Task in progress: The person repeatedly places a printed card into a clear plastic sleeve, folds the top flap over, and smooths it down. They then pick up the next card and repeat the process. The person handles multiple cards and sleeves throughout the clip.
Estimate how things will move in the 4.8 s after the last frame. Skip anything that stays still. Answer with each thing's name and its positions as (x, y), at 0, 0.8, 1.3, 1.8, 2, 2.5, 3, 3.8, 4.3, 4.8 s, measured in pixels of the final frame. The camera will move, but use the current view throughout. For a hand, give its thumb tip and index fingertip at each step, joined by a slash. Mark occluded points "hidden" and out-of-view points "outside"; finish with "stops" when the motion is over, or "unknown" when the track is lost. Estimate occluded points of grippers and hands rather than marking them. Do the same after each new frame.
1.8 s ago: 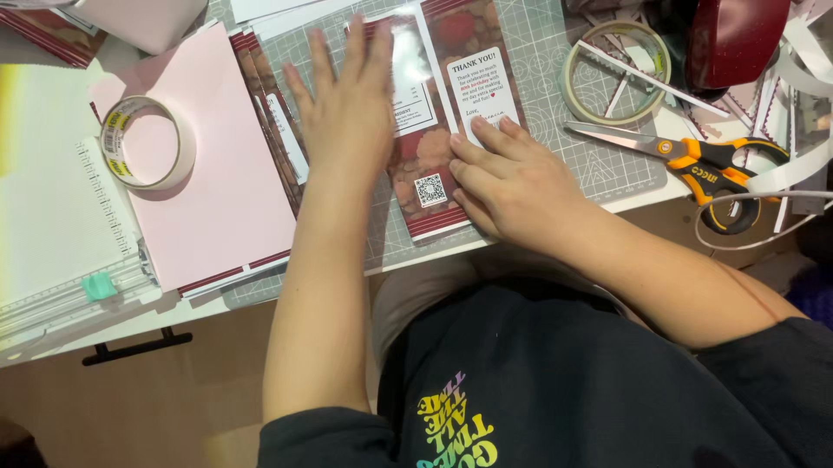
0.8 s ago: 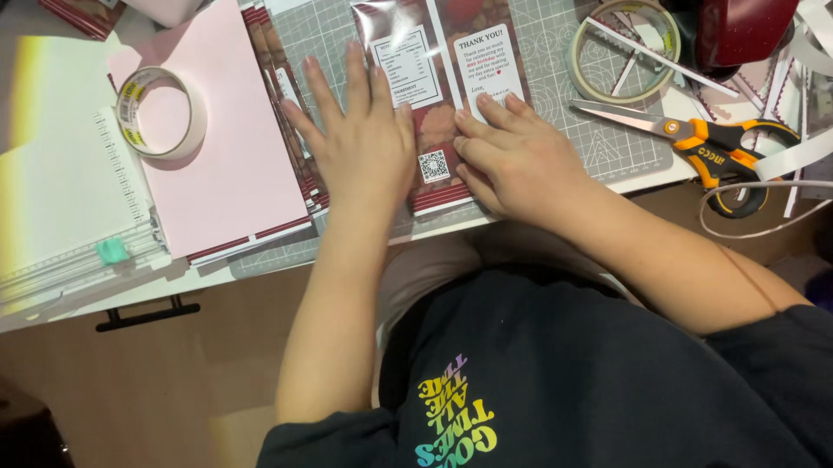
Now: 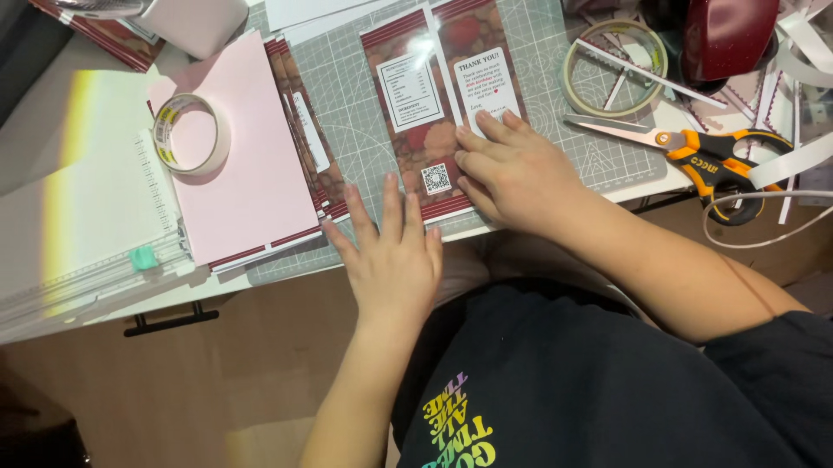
maroon printed glossy wrapper sheet: (446, 101) (446, 104) (444, 109) (446, 104) (455, 104) (394, 90) (359, 94) (280, 68) stops
maroon printed glossy wrapper sheet: (312, 10) (312, 10) (312, 10) (312, 10) (312, 10) hidden hidden outside outside (335, 14)
pink paper sheet: (237, 153) (237, 153) (237, 153) (237, 153) (237, 153) (237, 153) (204, 126) (236, 164) stops
left hand: (436, 227)/(412, 195) (389, 48)/(352, 15) (455, 189)/(394, 151) (426, 188)/(400, 165) (410, 156)/(376, 136) (325, 167)/(323, 138) (220, 175)/(217, 141) (321, 174)/(290, 135) (321, 174)/(290, 133) (319, 165)/(284, 126)
right hand: (456, 177)/(455, 159) (463, 176)/(462, 153) (459, 177)/(461, 158) (460, 181)/(457, 161) (463, 182)/(460, 165) (451, 116)/(443, 78) (412, 126)/(404, 93) (337, 48)/(336, 20) (382, 5)/(397, 1) unknown

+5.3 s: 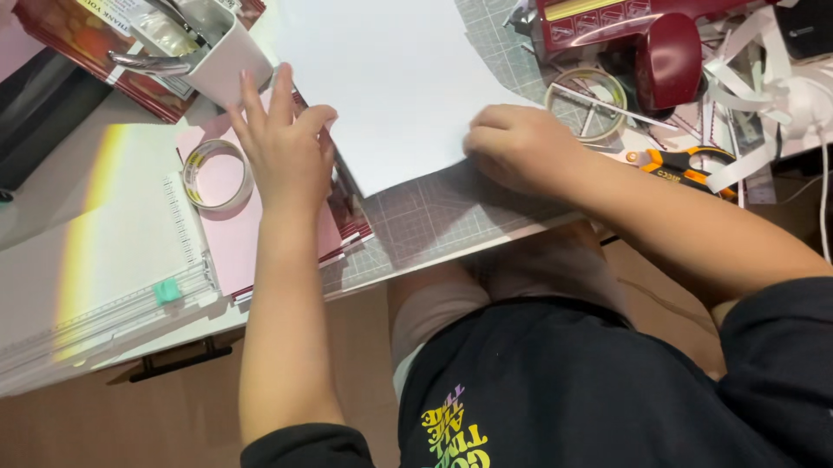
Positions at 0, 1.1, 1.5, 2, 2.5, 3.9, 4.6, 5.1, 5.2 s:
maroon printed glossy wrapper sheet: (391, 85) (421, 177) (403, 176) (404, 169) (402, 158) (416, 153) stops
left hand: (321, 133)/(327, 112) (508, 227)/(501, 204) (430, 138)/(410, 107) (451, 129)/(458, 90) (464, 118)/(465, 78) (496, 149)/(469, 88) (506, 153)/(470, 88) (516, 195)/(467, 86) (515, 197)/(467, 87)
right hand: (478, 146)/(475, 147) (502, 147)/(499, 85) (450, 174)/(445, 122) (470, 173)/(466, 132) (475, 174)/(474, 139) (516, 229)/(524, 205) (524, 226)/(525, 216) (527, 229)/(523, 209) (526, 229)/(524, 210)

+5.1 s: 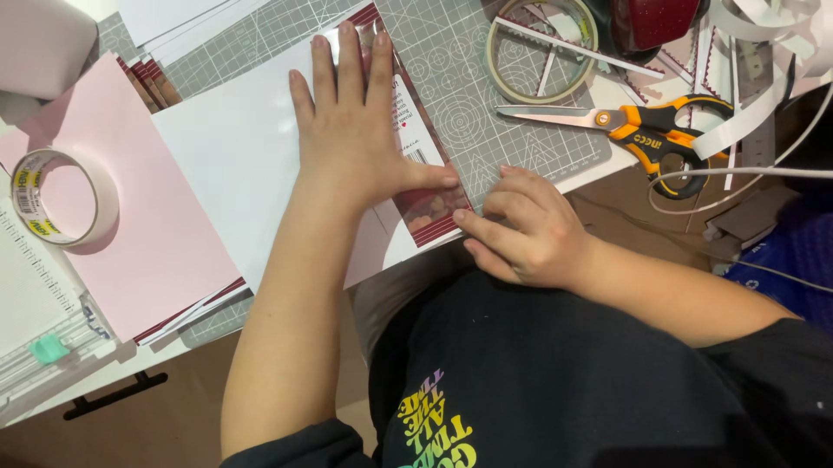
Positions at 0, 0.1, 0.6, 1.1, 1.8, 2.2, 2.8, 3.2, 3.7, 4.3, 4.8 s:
maroon printed glossy wrapper sheet: (312, 159) (312, 158) (314, 157) (309, 169) (318, 165) (313, 170) (314, 174) (306, 157) (298, 168) (373, 166) (301, 140)
left hand: (458, 181)/(376, 35) (458, 184)/(376, 36) (459, 184)/(375, 37) (404, 101)/(378, 34) (392, 98)/(362, 34) (388, 96)/(361, 33) (437, 216)/(410, 155) (424, 237)/(401, 180) (307, 289)/(233, 266) (310, 274)/(215, 232) (256, 255)/(183, 221)
right hand: (468, 239)/(462, 216) (467, 240)/(463, 216) (467, 222)/(462, 187) (467, 193)/(444, 166) (382, 20)/outside (456, 159)/(444, 140) (464, 230)/(460, 212) (457, 220)/(446, 193) (463, 211)/(465, 192) (388, 188)/(369, 141) (379, 186)/(371, 127)

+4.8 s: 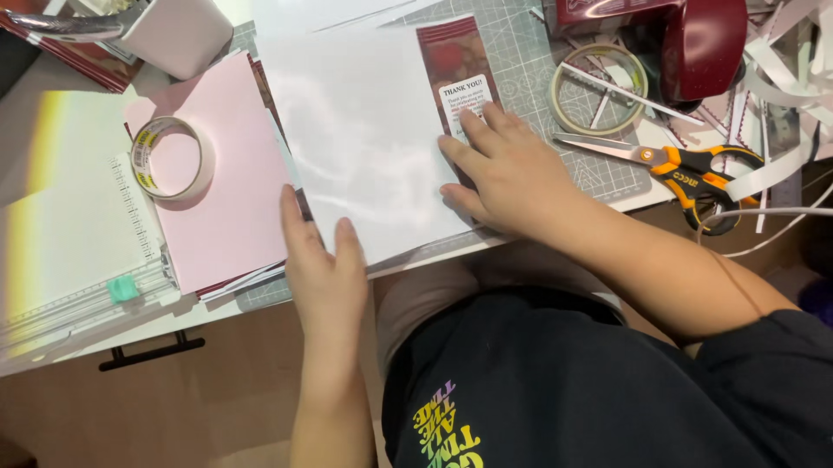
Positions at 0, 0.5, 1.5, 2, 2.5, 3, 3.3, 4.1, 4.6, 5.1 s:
maroon printed glossy wrapper sheet: (391, 137) (427, 127) stops
left hand: (338, 225)/(283, 187) (437, 181)/(423, 146) (436, 143)/(420, 95) (436, 141)/(417, 91) (438, 142)/(417, 91) (440, 145)/(418, 90) (444, 148)/(427, 102) (413, 92)/(407, 50) (412, 91)/(401, 50) (409, 91)/(399, 50)
right hand: (445, 187)/(445, 137) (447, 193)/(438, 139) (452, 193)/(450, 167) (454, 194)/(453, 167) (461, 192)/(456, 166) (473, 185)/(458, 161) (474, 190)/(458, 162) (460, 200)/(451, 172) stops

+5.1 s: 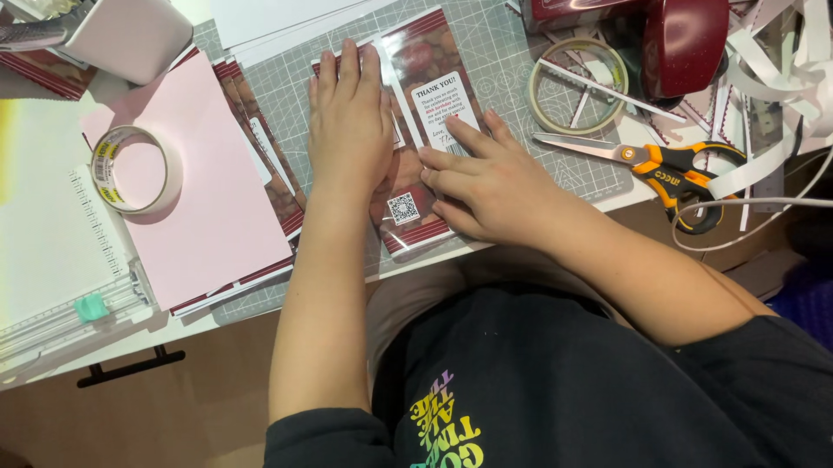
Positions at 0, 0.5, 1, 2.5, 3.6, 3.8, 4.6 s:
maroon printed glossy wrapper sheet: (406, 133) (406, 133) (412, 130) (408, 147) (369, 167) (359, 152) (306, 129)
pink paper sheet: (191, 182) (191, 182) (191, 182) (191, 182) (191, 182) (191, 182) (171, 172)
left hand: (382, 92)/(369, 49) (392, 107)/(381, 63) (369, 176)/(344, 137) (413, 269)/(380, 242) (337, 218)/(298, 158) (299, 206)/(241, 167) (221, 264)/(180, 187)
right hand: (439, 206)/(428, 178) (438, 207)/(430, 179) (437, 205)/(429, 178) (436, 203)/(437, 184) (456, 151)/(468, 69) (430, 149)/(418, 83) (383, 117)/(365, 61)

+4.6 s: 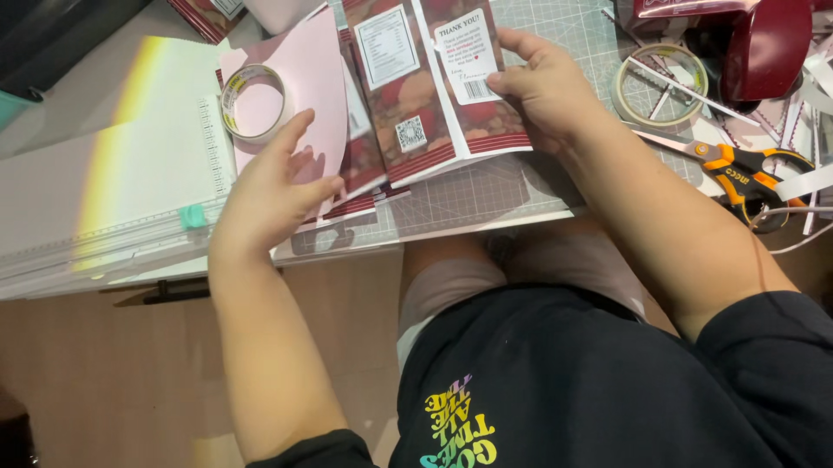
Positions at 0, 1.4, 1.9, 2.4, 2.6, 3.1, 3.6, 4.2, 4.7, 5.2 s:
maroon printed glossy wrapper sheet: (436, 75) (361, 47) (409, 48) stops
maroon printed glossy wrapper sheet: outside outside outside outside outside (526, 67) (517, 133) (491, 129) (496, 117) (483, 114)
pink paper sheet: (294, 110) (282, 124) (290, 128) stops
left hand: (338, 181)/(313, 114) (372, 165)/(365, 114) (407, 174)/(389, 151) (409, 172)/(401, 141) (406, 142)/(371, 82) (400, 92)/(415, 112) (483, 205)/(483, 221) (524, 234)/(526, 180) (565, 207)/(544, 181) (537, 81)/(527, 40)
right hand: (491, 84)/(483, 37) (358, 90)/(361, 73) (451, 9)/outside unknown

